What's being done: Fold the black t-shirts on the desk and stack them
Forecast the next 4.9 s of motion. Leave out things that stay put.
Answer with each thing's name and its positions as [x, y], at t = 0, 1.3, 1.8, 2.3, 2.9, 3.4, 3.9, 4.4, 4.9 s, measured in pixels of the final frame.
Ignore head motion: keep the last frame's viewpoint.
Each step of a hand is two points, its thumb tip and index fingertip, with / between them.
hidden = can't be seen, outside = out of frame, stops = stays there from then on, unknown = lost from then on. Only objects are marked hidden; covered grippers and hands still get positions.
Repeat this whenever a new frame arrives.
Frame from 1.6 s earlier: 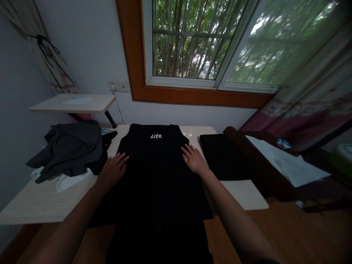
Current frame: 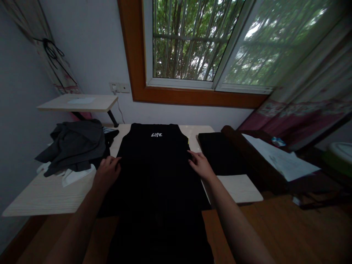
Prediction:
black sleeveless printed t-shirt: [156, 167] [155, 171] [155, 172] [157, 176] stops
left hand: [119, 164]/[121, 159] [113, 177]/[112, 170] [119, 161]/[119, 155] [113, 177]/[117, 169] [122, 164]/[125, 157] [148, 145]/[149, 139] [147, 136]/[145, 131] stops
right hand: [190, 160]/[188, 151] [200, 176]/[194, 166] [193, 161]/[189, 150] [201, 175]/[195, 164] [190, 156]/[190, 150] [169, 143]/[170, 138] [170, 137]/[172, 132] [170, 135]/[172, 131] [176, 137]/[176, 132]

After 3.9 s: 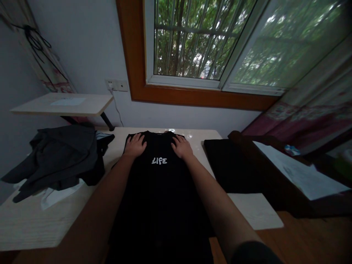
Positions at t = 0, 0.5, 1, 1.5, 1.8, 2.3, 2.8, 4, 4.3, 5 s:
black sleeveless printed t-shirt: [159, 191] [159, 191] [159, 191] [159, 191] [159, 191] [157, 188] [149, 189] [141, 198] stops
left hand: [145, 142]/[143, 136] [147, 141]/[144, 134] [147, 141]/[144, 134] [138, 142]/[137, 135] [122, 154]/[121, 146] [121, 160]/[119, 151] [121, 161]/[121, 152] [122, 163]/[120, 163] [122, 165]/[122, 163] [120, 165]/[120, 163]
right hand: [172, 144]/[174, 138] [172, 142]/[174, 136] [179, 144]/[179, 138] [187, 154]/[190, 145] [193, 162]/[196, 153] [194, 164]/[195, 165] [162, 150]/[163, 150] [147, 152]/[143, 148] [142, 144]/[135, 136] [139, 135]/[137, 132]

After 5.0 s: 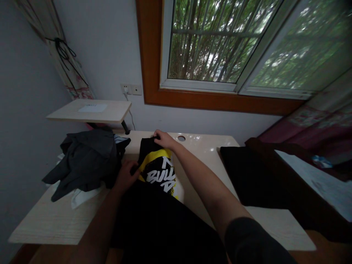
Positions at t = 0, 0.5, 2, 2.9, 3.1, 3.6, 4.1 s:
black sleeveless printed t-shirt: [157, 204] [155, 203] [156, 203] [155, 202] [158, 196] [164, 187] [164, 187]
left hand: [139, 170]/[138, 167] [137, 168]/[136, 162] [137, 167]/[136, 162] [142, 159]/[144, 155] [145, 153]/[147, 149] [150, 149]/[149, 142] [147, 153]/[151, 151]
right hand: [155, 140]/[153, 137] [147, 137]/[145, 133] [170, 167]/[168, 159] [169, 156]/[167, 158] [172, 150]/[170, 152] [177, 149]/[174, 147] [180, 161]/[176, 162]

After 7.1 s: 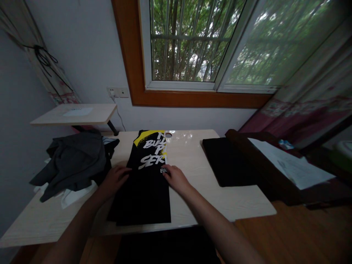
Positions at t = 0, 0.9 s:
right hand: [164, 174]/[162, 167] [166, 154]/[163, 151]

